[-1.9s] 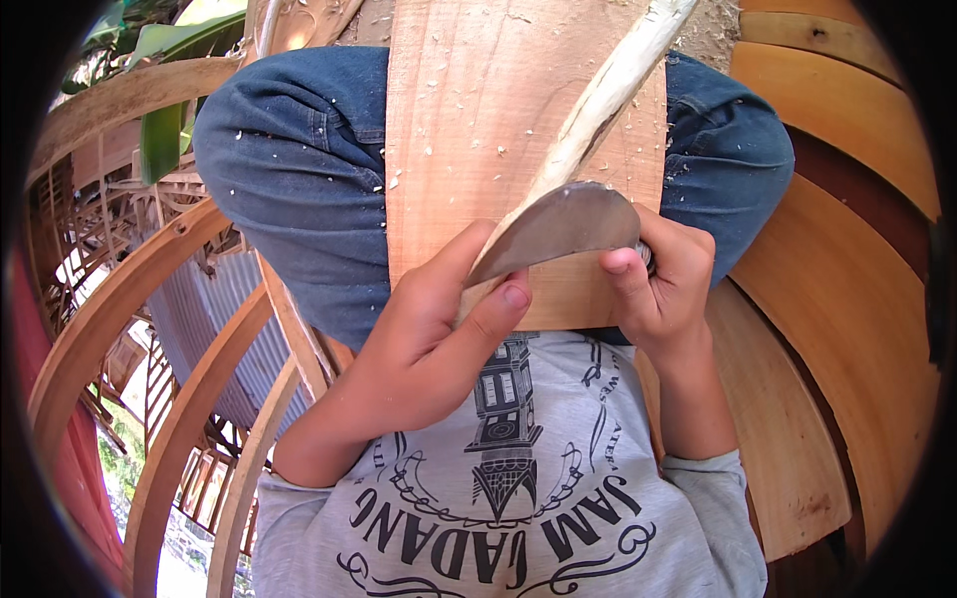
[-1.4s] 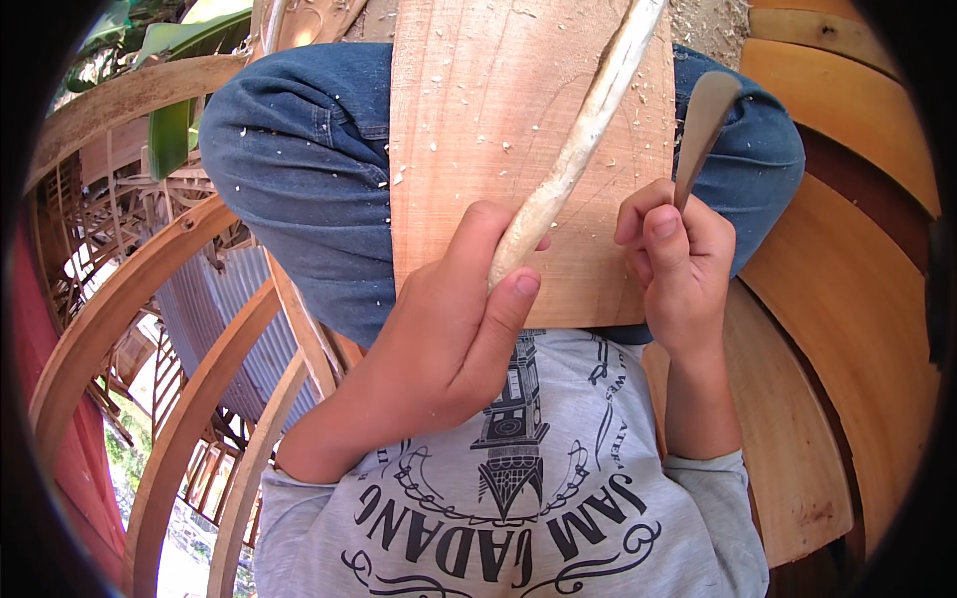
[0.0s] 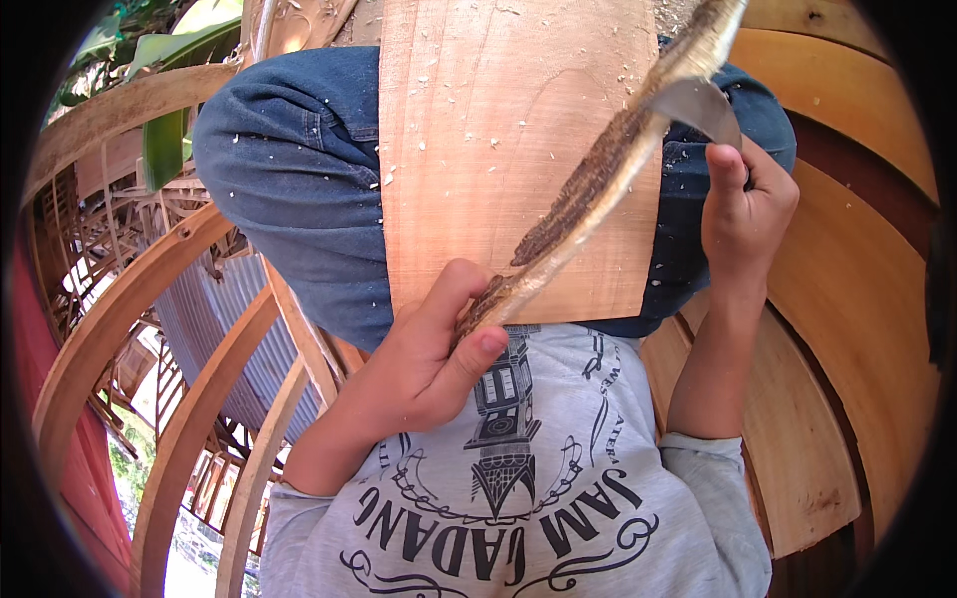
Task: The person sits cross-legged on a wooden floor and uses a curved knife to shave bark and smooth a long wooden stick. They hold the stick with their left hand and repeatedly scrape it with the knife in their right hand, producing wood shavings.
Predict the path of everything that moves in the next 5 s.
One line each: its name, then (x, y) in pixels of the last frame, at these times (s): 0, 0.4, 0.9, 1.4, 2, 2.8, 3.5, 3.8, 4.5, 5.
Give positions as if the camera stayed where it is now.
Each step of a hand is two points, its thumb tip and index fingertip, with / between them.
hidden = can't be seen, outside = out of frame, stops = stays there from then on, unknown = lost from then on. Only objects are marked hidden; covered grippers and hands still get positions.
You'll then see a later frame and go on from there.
long wooden stick: (621, 152) (594, 151) (582, 143) (532, 131) (577, 132) (601, 95) (620, 113) (673, 180) (621, 121) (659, 168)
curved knife: (709, 112) (610, 218) (619, 182) (632, 146) (655, 86) (578, 214) (637, 145) (800, 67) (640, 143) (787, 45)
left hand: (505, 333)/(497, 300) (502, 330)/(482, 290) (509, 343)/(479, 295) (442, 324)/(452, 304) (445, 368)/(449, 317) (499, 314)/(487, 308) (531, 329)/(512, 330) (542, 362)/(525, 354) (533, 325)/(514, 303) (532, 356)/(512, 336)
right hand: (692, 137)/(722, 178) (587, 254)/(671, 237) (608, 194)/(700, 196) (624, 171)/(643, 198) (553, 161)/(538, 157) (550, 257)/(645, 236) (607, 173)/(696, 183) (799, 87)/(783, 154) (604, 172)/(703, 175) (777, 47)/(780, 127)

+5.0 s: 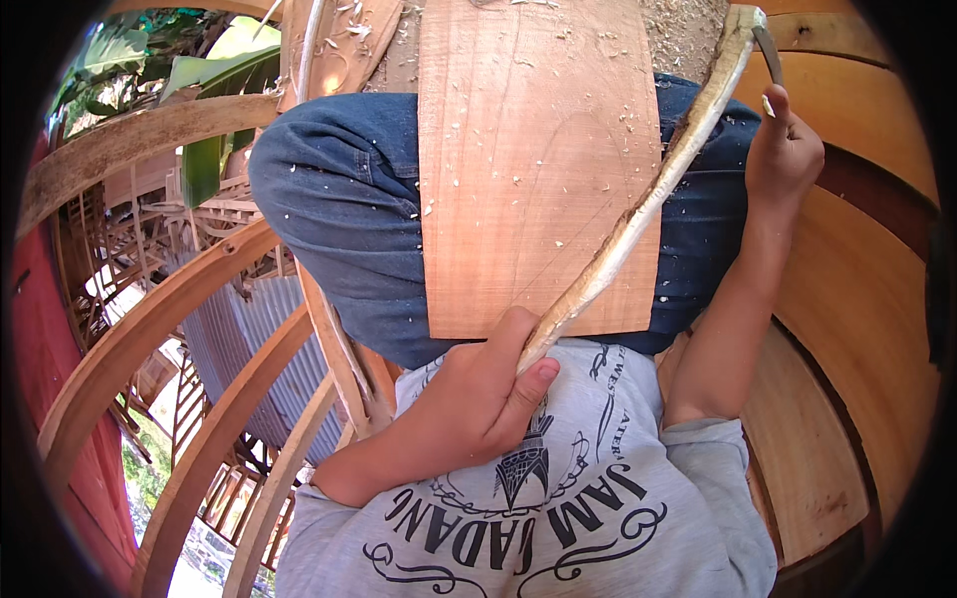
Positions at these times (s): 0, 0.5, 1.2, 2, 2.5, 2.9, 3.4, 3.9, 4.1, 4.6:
long wooden stick: (658, 194) (570, 156) (545, 174) (593, 176) (612, 186) (590, 151) (577, 148) (587, 154) (580, 147) (603, 129)
curved knife: (773, 66) (581, 207) (593, 143) (579, 220) (657, 160) (632, 132) (546, 201) (547, 223) (558, 208) (598, 182)
left hand: (550, 362)/(533, 346) (520, 311)/(509, 284) (508, 300)/(493, 273) (513, 323)/(501, 280) (526, 330)/(509, 280) (494, 296)/(492, 282) (481, 283)/(481, 272) (479, 290)/(475, 267) (484, 287)/(479, 263) (496, 296)/(491, 285)
right hand: (762, 70)/(774, 146) (563, 233)/(653, 226) (603, 190)/(650, 212) (587, 258)/(618, 249) (621, 221)/(628, 219) (661, 294)/(646, 240) (596, 323)/(604, 293) (612, 332)/(615, 322) (612, 328)/(617, 312) (627, 305)/(640, 301)

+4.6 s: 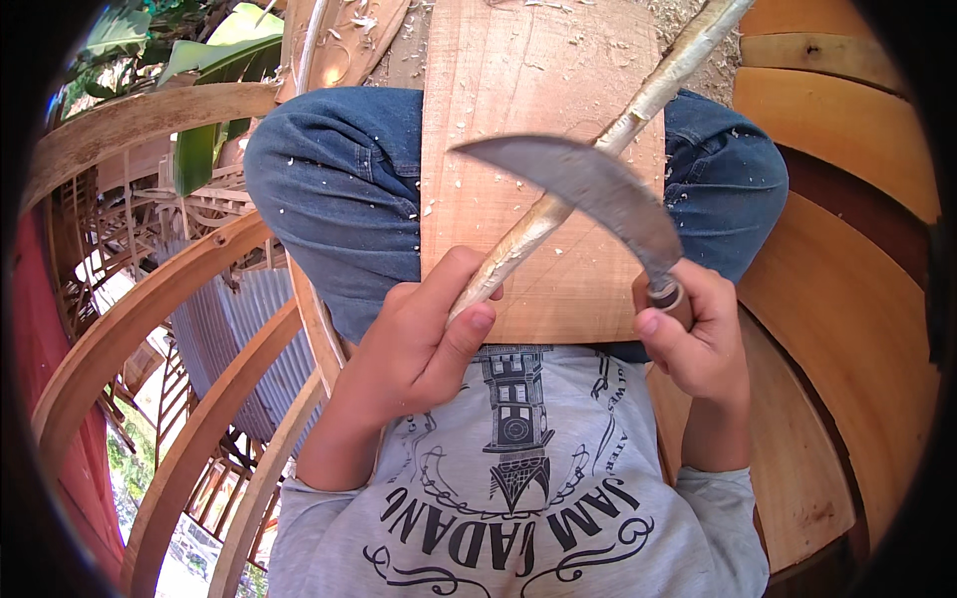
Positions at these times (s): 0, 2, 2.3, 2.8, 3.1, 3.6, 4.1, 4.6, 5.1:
long wooden stick: (616, 138) (585, 110) (641, 110) (638, 98) (675, 97) (705, 176) (649, 109) (648, 129) (645, 112)
curved knife: (606, 191) (860, 159) (591, 216) (889, 196) (605, 234) (790, 125) (621, 199) (792, 58) (636, 172)
left hand: (499, 307)/(491, 293) (492, 305)/(490, 295) (495, 304)/(485, 296) (474, 308)/(502, 325) (502, 305)/(526, 320) (538, 370)/(548, 367) (535, 374)/(543, 348) (511, 380)/(520, 367) (541, 380)/(535, 344)
right hand: (629, 318)/(641, 313) (828, 204)/(784, 219) (697, 274)/(689, 285) (810, 208)/(793, 229) (615, 268)/(654, 264) (786, 142)/(759, 185) (630, 219)/(696, 220) (775, 101)/(772, 161) (636, 199)/(704, 198)

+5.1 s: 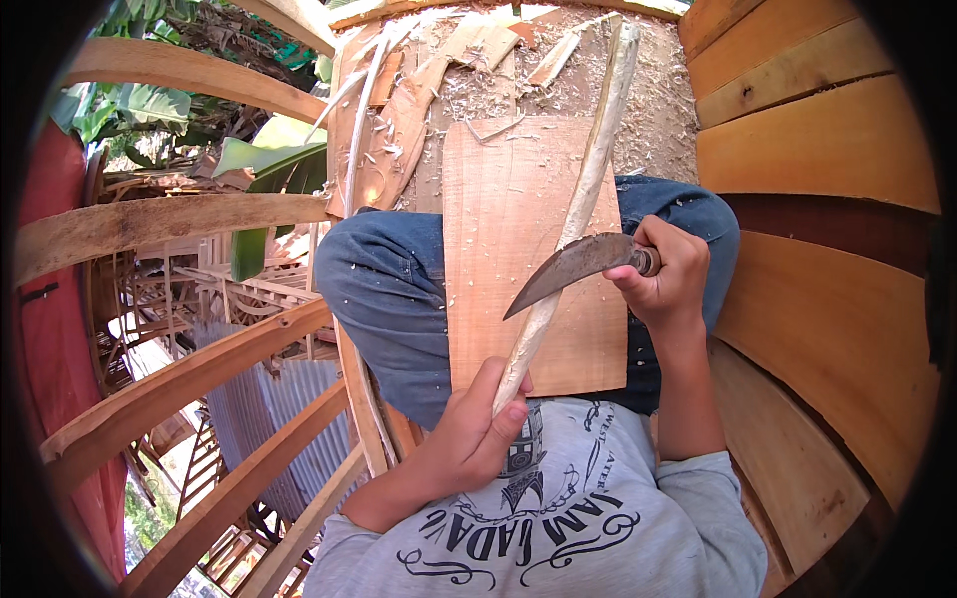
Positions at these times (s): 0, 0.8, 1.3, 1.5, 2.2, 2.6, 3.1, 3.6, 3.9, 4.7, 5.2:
long wooden stick: (579, 215) (582, 219) (569, 207) (592, 213) (561, 213) (551, 216) (586, 213) (572, 224) (572, 227) (594, 237) (592, 236)
curved knife: (586, 257) (631, 207) (567, 289) (609, 251) (576, 245) (530, 297) (609, 227) (575, 263) (642, 197) (694, 174) (666, 200)
left hand: (525, 402)/(526, 385) (528, 416)/(524, 392) (509, 401)/(512, 385) (516, 404)/(517, 390) (476, 368)/(474, 345) (478, 363)/(468, 335) (495, 375)/(487, 348) (488, 368)/(482, 345) (486, 377)/(483, 365) (491, 384)/(489, 370) (502, 386)/(497, 377)
right hand: (581, 276)/(647, 263) (652, 219)/(681, 240) (568, 317)/(644, 294) (597, 273)/(678, 258) (584, 268)/(652, 274) (562, 291)/(614, 289) (589, 272)/(628, 275) (579, 289)/(623, 280) (607, 255)/(653, 263) (629, 254)/(647, 254) (613, 277)/(636, 278)

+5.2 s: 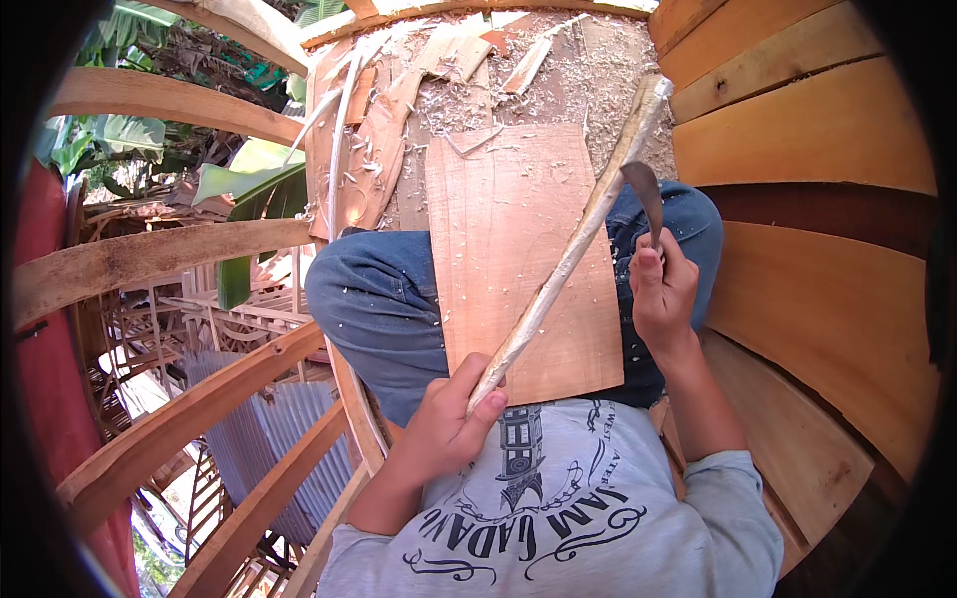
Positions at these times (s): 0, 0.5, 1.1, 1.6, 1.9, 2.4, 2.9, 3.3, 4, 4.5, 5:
long wooden stick: (582, 242) (571, 237) (561, 237) (568, 244) (529, 225) (547, 227) (573, 236) (563, 232) (579, 243) (555, 250) (556, 254)
curved knife: (650, 202) (552, 300) (556, 276) (567, 275) (637, 193) (572, 246) (577, 257) (578, 245) (623, 226) (638, 191) (544, 285)
left hand: (507, 395)/(500, 386) (496, 382)/(491, 371) (494, 384)/(489, 363) (504, 385)/(498, 377) (496, 388)/(498, 381) (506, 385)/(502, 368) (515, 388)/(510, 369) (515, 391)/(509, 369) (515, 394)/(505, 371) (479, 397)/(473, 376) (483, 394)/(479, 373)
right hand: (604, 280)/(626, 279) (556, 341)/(578, 321) (561, 315)/(587, 300) (575, 299)/(600, 288) (616, 251)/(639, 258) (574, 298)/(596, 294) (564, 310)/(586, 298) (570, 300)/(587, 300) (604, 282)/(613, 288) (580, 295)/(600, 289) (554, 322)/(578, 307)

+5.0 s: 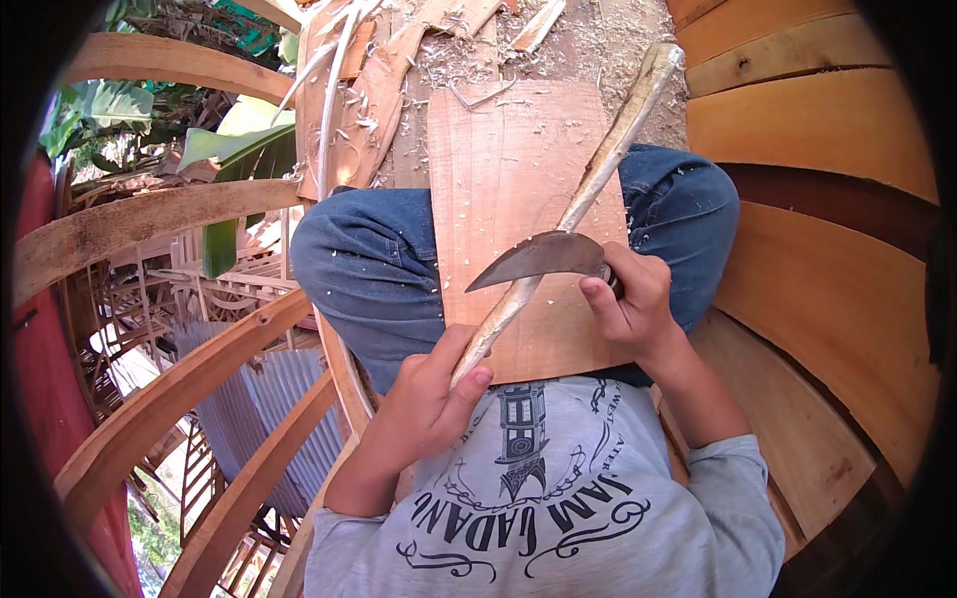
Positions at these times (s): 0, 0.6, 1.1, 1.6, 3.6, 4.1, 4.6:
long wooden stick: (571, 218) (556, 202) (560, 195) (561, 193) (486, 197) (470, 190) (478, 191)
curved knife: (556, 253) (563, 237) (565, 229) (551, 243) (543, 150) (662, 66) (618, 33)
left hand: (488, 372)/(482, 348) (485, 364)/(475, 342) (478, 354)/(473, 337) (484, 357)/(476, 324) (426, 310)/(418, 316) (414, 302)/(412, 317) (413, 298)/(410, 319)
right hand: (567, 294)/(593, 278) (573, 268)/(595, 261) (554, 280)/(577, 271) (557, 277)/(577, 270) (546, 178)/(610, 187) (664, 101)/(695, 156) (621, 64)/(658, 117)

